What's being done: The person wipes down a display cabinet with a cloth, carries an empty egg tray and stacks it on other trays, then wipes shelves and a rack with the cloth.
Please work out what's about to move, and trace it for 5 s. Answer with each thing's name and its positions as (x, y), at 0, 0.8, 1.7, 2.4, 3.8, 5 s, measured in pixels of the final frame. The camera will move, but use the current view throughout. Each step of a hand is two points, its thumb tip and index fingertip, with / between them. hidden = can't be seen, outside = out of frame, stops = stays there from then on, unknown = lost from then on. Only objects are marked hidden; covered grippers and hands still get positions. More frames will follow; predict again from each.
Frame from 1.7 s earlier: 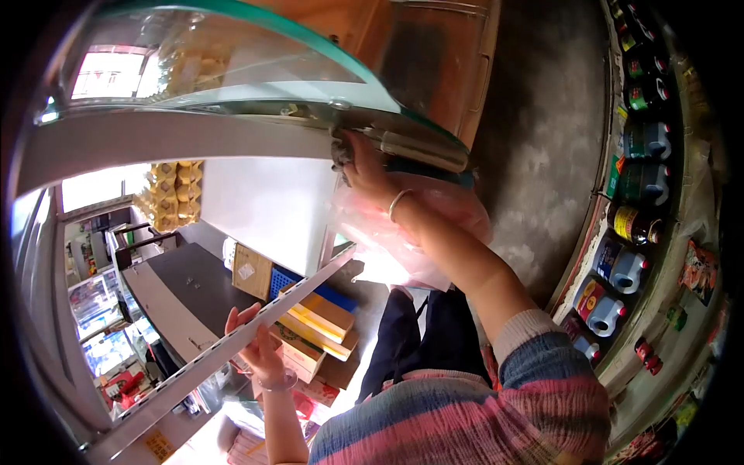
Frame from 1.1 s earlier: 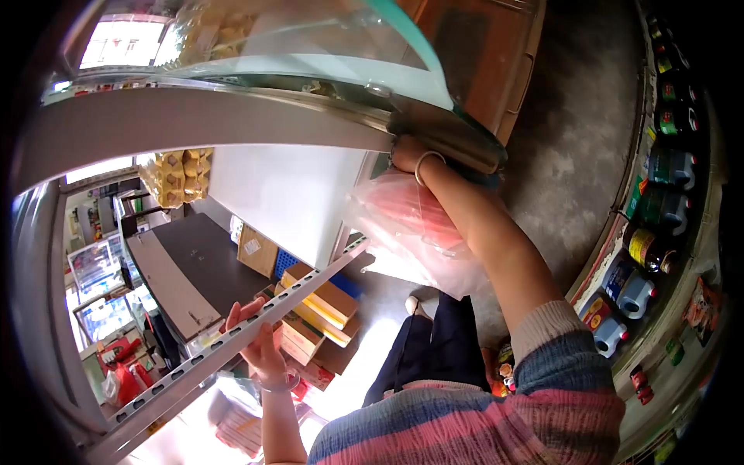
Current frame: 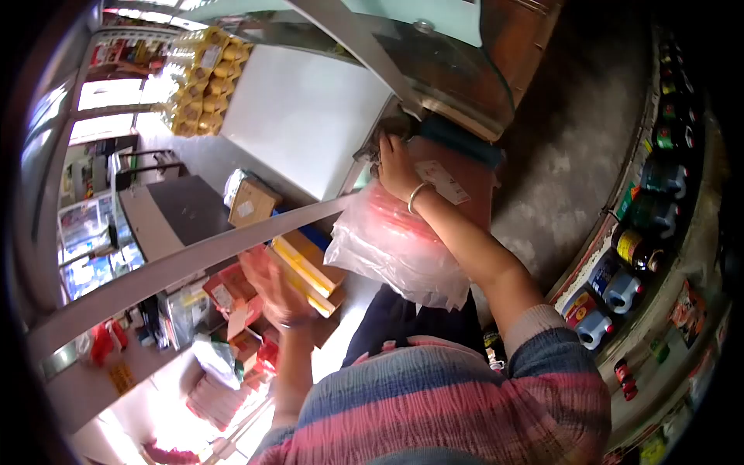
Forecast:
gray cleaning cloth: (381, 137) (379, 109) (352, 180) (362, 209) (254, 321) (162, 208)
bunch of pink plastic bags: (401, 242) (435, 162) (451, 159) (451, 159) (451, 159) hidden
left hand: (279, 260)/(250, 246) (439, 190)/(432, 178) (446, 265)/(451, 241) (388, 287)/(392, 273) (244, 321)/(245, 312) (162, 225)/(165, 219)
right hand: (381, 161)/(381, 132) (382, 99)/(378, 99) (358, 167)/(359, 159) (359, 203)/(345, 190) (257, 308)/(255, 308) (156, 189)/(158, 192)

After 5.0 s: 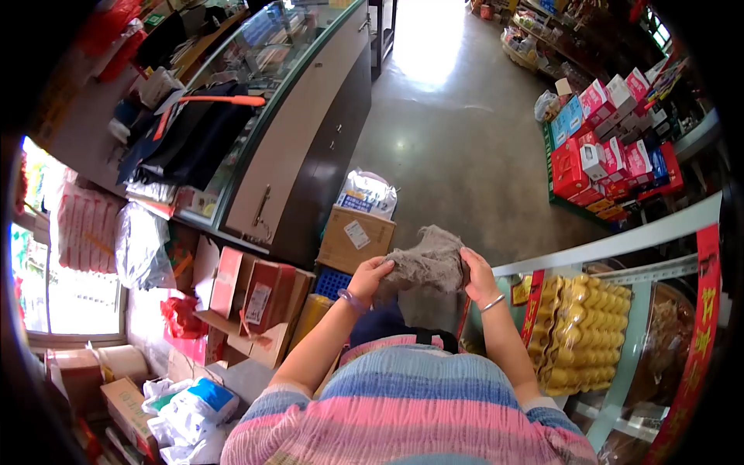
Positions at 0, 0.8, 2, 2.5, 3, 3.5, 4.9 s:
gray cleaning cloth: (427, 263) (496, 104) (540, 104) (539, 130) (550, 158) (540, 185) (537, 287)
left hand: (393, 261)/(401, 261) (468, 103)/(470, 105) (535, 112)/(536, 121) (547, 138)/(548, 151) (562, 171)/(570, 175) (542, 196)/(542, 196) (537, 290)/(543, 295)
right hand: (463, 250)/(454, 247) (517, 95)/(508, 93) (540, 98)/(555, 101) (541, 135)/(554, 143) (546, 186)/(551, 197) (533, 249)/(529, 259) (536, 261)/(533, 271)

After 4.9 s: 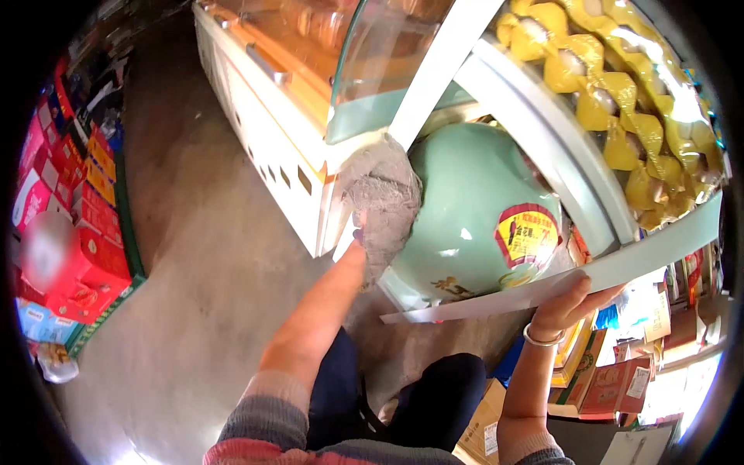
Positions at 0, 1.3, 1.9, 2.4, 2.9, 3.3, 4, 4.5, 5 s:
gray cleaning cloth: (379, 203) (529, 225) (500, 206) (539, 240) (551, 231) (494, 166) (528, 248) (535, 214) (557, 261)
left hand: (385, 199)/(390, 180) (525, 197)/(527, 160) (525, 215)/(531, 181) (557, 261)/(575, 219) (519, 186)/(549, 171) (528, 200)/(530, 171) (554, 261)/(565, 233) (564, 216)/(566, 179) (565, 256)/(574, 235)

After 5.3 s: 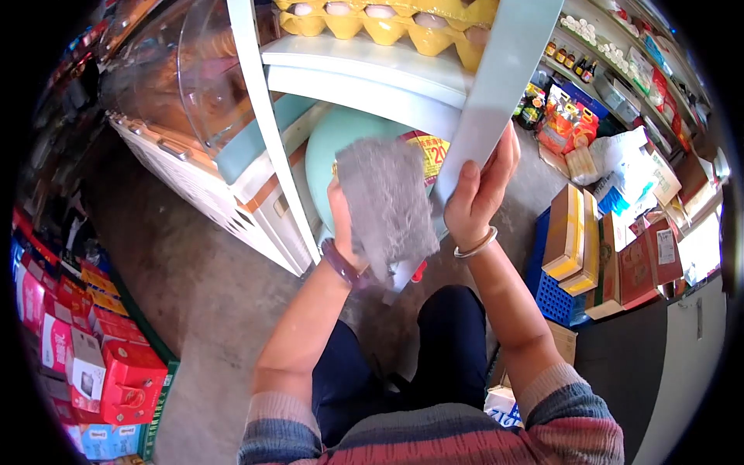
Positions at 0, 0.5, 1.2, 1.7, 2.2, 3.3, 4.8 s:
gray cleaning cloth: (386, 207) (423, 200) (427, 227) (534, 211) (489, 45) (583, 13) (585, 78)
left hand: (336, 163)/(395, 149) (387, 164)/(430, 147) (414, 203)/(419, 198) (436, 276)/(449, 235) (386, 235)/(399, 218) (473, 224)/(466, 162) (469, 206)/(461, 151)
right hand: (472, 160)/(506, 120) (480, 164)/(505, 119) (484, 174)/(499, 130) (555, 217)/(555, 171) (500, 96)/(512, 45) (569, 33)/(587, 35) (576, 31)/outside

